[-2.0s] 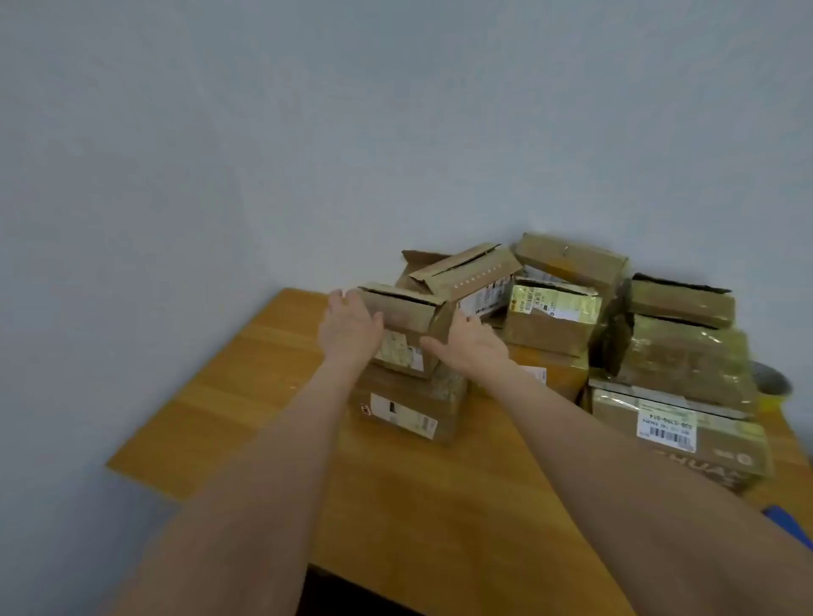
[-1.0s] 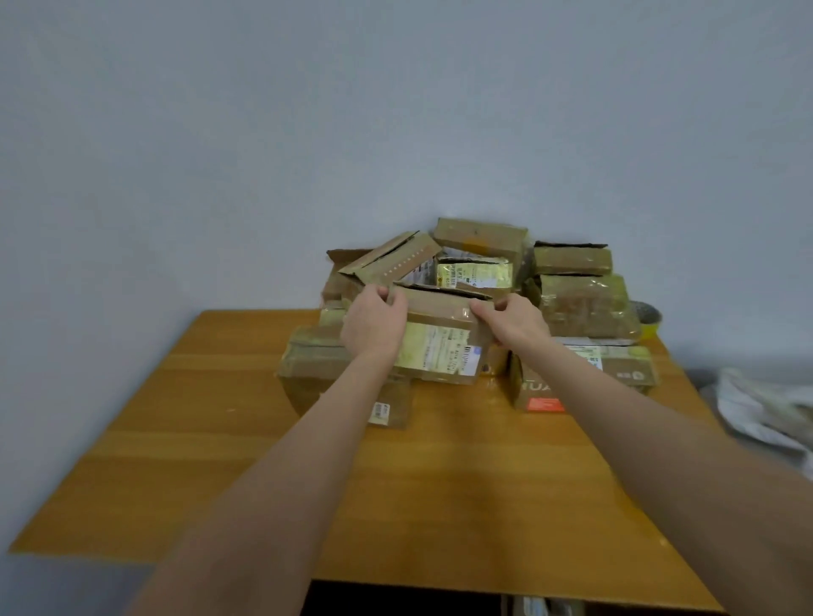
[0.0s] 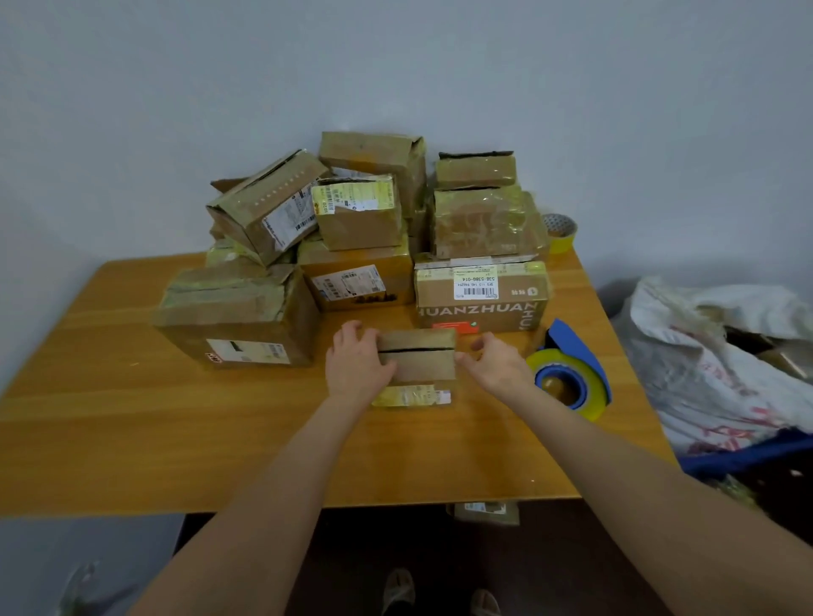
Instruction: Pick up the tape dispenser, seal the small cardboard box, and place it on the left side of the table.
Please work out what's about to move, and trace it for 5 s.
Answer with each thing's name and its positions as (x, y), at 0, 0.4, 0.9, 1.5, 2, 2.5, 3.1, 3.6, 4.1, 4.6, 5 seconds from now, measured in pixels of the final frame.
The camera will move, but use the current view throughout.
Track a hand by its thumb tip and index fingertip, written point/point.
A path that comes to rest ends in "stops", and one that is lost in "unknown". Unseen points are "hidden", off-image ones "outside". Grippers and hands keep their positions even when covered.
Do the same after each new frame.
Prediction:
blue tape dispenser with yellow tape roll: (568, 376) (559, 380) (512, 390) (498, 389) (500, 321) (415, 324) (407, 322) (400, 319) (431, 324) stops
left hand: (389, 356)/(376, 332) (440, 340)/(427, 316) (423, 378)/(404, 322) (390, 379)/(397, 336) (389, 380)/(403, 345) (360, 347)/(364, 331) (359, 321)/(363, 326) (345, 330)/(352, 334) (327, 353)/(330, 369) (359, 358)/(345, 329) (394, 378)/(387, 332)
right hand: (456, 351)/(474, 344) (564, 390)/(597, 358) (513, 395)/(538, 395) (496, 376)/(509, 381) (491, 326)/(492, 295) (427, 340)/(412, 305) (421, 343)/(406, 304) (402, 335)/(391, 293) (422, 338)/(414, 297) (417, 339)/(418, 297) (425, 336)/(416, 297)

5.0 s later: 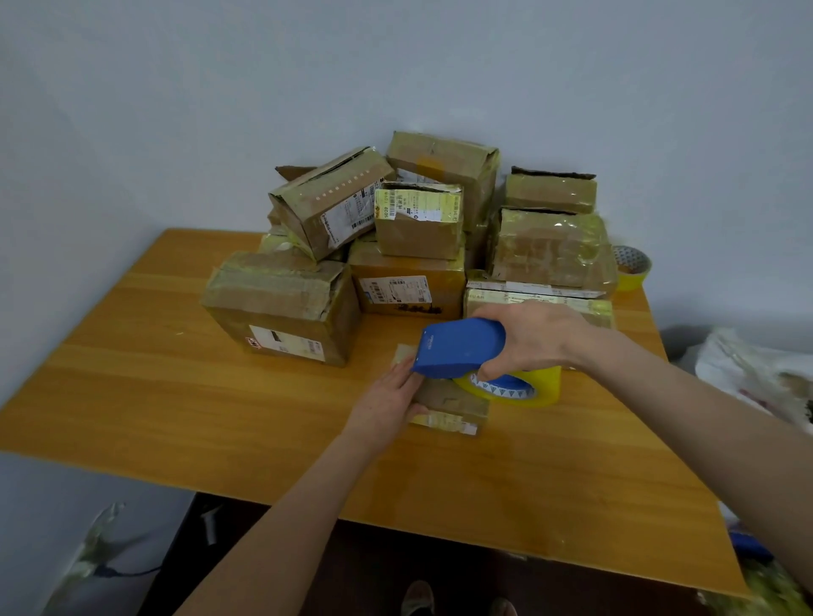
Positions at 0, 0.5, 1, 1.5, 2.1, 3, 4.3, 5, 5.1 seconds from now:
small cardboard box: (442, 395) (443, 383) (441, 380) (433, 383) stops
blue tape dispenser with yellow tape roll: (485, 361) (549, 386) (549, 382) (542, 396) (555, 402) (572, 415) (574, 380) (542, 378) (543, 378)
left hand: (429, 401)/(429, 352) (435, 395)/(443, 356) (452, 400)/(452, 356) (462, 385)/(458, 352) (453, 391)/(455, 356) (478, 404)/(474, 363) (489, 396)/(470, 356) (439, 436)/(453, 362) (443, 429)/(452, 359)
right hand: (472, 370)/(468, 324) (547, 396)/(533, 352) (555, 400)/(541, 353) (536, 410)/(535, 363) (566, 424)/(554, 375) (580, 438)/(567, 381) (557, 371)/(565, 338) (535, 387)/(538, 356) (539, 389)/(542, 357)

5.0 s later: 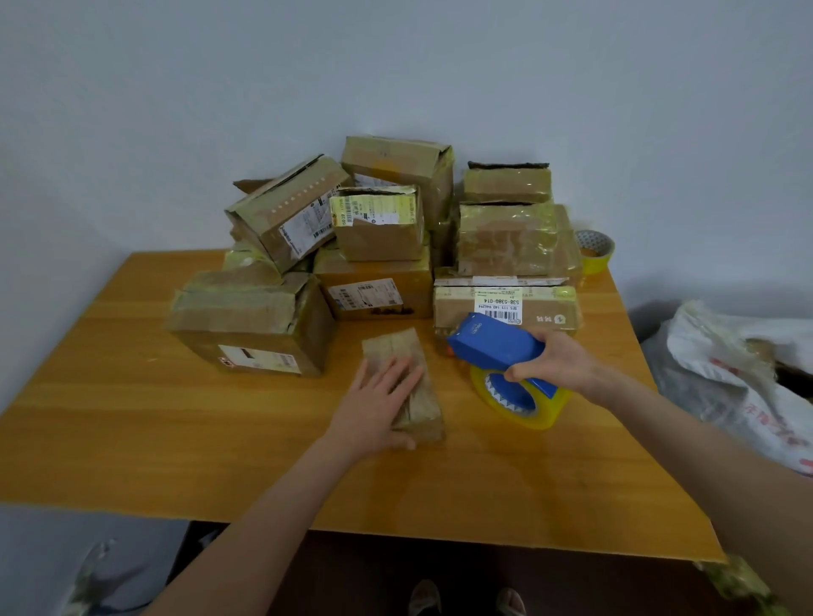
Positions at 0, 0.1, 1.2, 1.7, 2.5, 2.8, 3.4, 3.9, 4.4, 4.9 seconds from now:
blue tape dispenser with yellow tape roll: (511, 370) (510, 370) (465, 385) (498, 414) (499, 417) (486, 420) (487, 425) (522, 424) (499, 429) (521, 420)
left hand: (415, 437)/(423, 362) (419, 430)/(422, 359) (397, 367)/(403, 372) (348, 408)/(349, 418) (365, 412)/(365, 422) (360, 404)/(360, 422) (409, 425)/(414, 386) (406, 438)/(412, 391) stops
right hand: (504, 379)/(505, 348) (508, 380)/(508, 348) (472, 403)/(455, 350) (512, 430)/(480, 374) (505, 433)/(479, 384) (489, 437)/(469, 386) (483, 445)/(464, 382) (528, 446)/(497, 386) (485, 442)/(463, 394) (489, 421)/(486, 389)

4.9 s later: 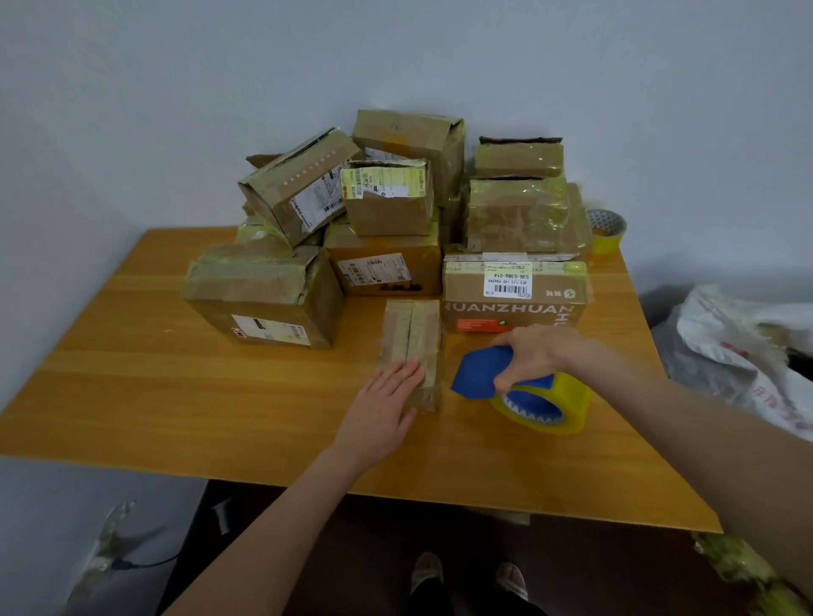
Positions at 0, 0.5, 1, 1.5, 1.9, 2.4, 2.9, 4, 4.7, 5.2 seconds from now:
small cardboard box: (410, 353) (413, 352) (409, 353) (408, 350) (407, 353) (405, 350) (407, 350) (394, 361) (401, 342) (392, 341)
blue tape dispenser with yellow tape roll: (523, 389) (519, 383) (528, 383) (528, 383) (528, 383) (528, 383) (528, 383) (528, 383) (529, 385) (501, 382)
left hand: (415, 402)/(422, 359) (397, 375)/(406, 355) (375, 374)/(371, 347) (392, 387)/(369, 354) (382, 386)/(374, 371) (401, 387)/(374, 365) (400, 360)/(379, 356) (354, 349)/(379, 307) (425, 385)/(421, 327) (403, 382)/(398, 328)
right hand: (492, 390)/(491, 361) (519, 355)/(530, 364) (499, 353)/(507, 334) (420, 367)/(436, 364) (426, 386)/(441, 344) (409, 387)/(430, 352) (405, 374)/(435, 342) (407, 369)/(427, 318) (529, 386)/(569, 373) (497, 377)/(516, 338)

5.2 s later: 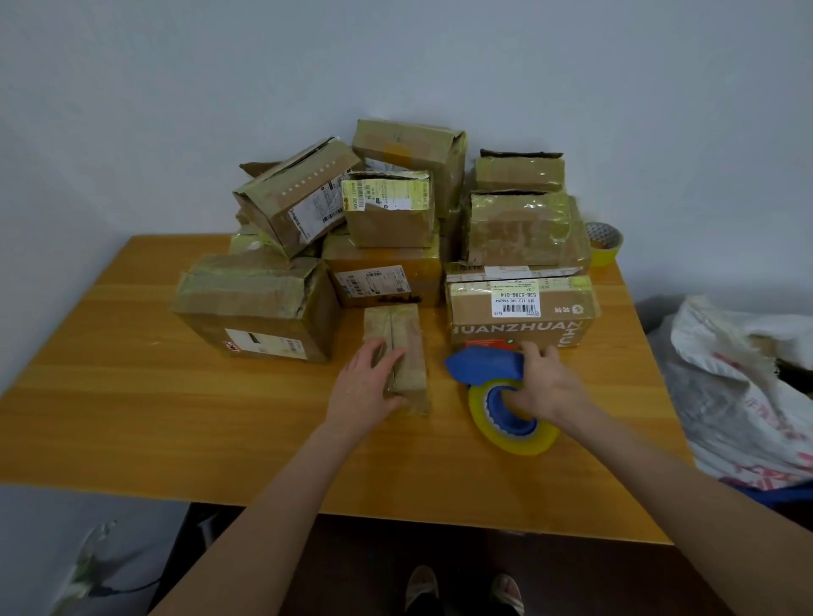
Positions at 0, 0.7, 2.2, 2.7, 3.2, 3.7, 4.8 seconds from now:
blue tape dispenser with yellow tape roll: (508, 400) (481, 351) (482, 389) (471, 397) (472, 400) (498, 400) (501, 398)
left hand: (407, 399)/(400, 343) (389, 322)/(385, 331) (344, 379)/(342, 389) (347, 375)/(345, 375) (382, 398)/(402, 360) (377, 406)/(392, 360) (384, 392)/(394, 355)
right hand: (502, 393)/(520, 353) (498, 375)/(484, 332) (497, 408)/(480, 360) (479, 415)/(458, 369) (477, 418)/(452, 364) (507, 422)/(478, 367) (484, 383)/(500, 367)

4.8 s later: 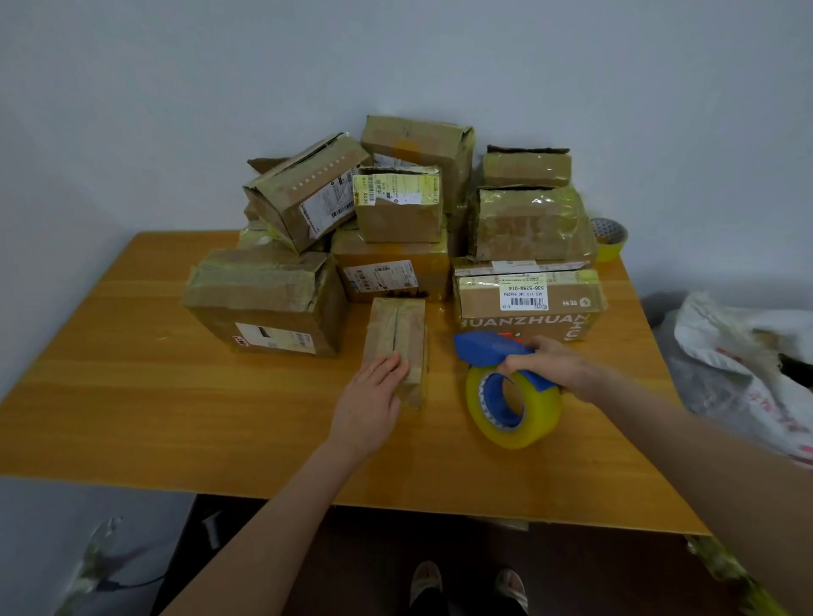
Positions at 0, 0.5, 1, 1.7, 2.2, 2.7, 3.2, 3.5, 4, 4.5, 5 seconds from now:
small cardboard box: (395, 349) (394, 350) (395, 343) (393, 348) (394, 347) (395, 346) (396, 347) (393, 346) (327, 382) (238, 383) (226, 354)
left hand: (395, 384)/(405, 348) (352, 373)/(356, 344) (376, 367)/(360, 342) (376, 380)/(365, 373) (390, 384)/(365, 353) (377, 386)/(367, 373) (369, 355)/(368, 369) (365, 348)/(352, 346) (316, 358)/(301, 366) (223, 371)/(202, 369) (353, 209)/(323, 193)
right hand: (495, 375)/(509, 360) (523, 364)/(532, 378) (399, 377)/(418, 339) (415, 377)/(425, 341) (403, 385)/(415, 344) (414, 388)/(420, 352) (414, 353)/(423, 357) (397, 362)/(421, 349) (325, 396)/(343, 394) (239, 398)/(264, 373) (415, 208)/(448, 188)

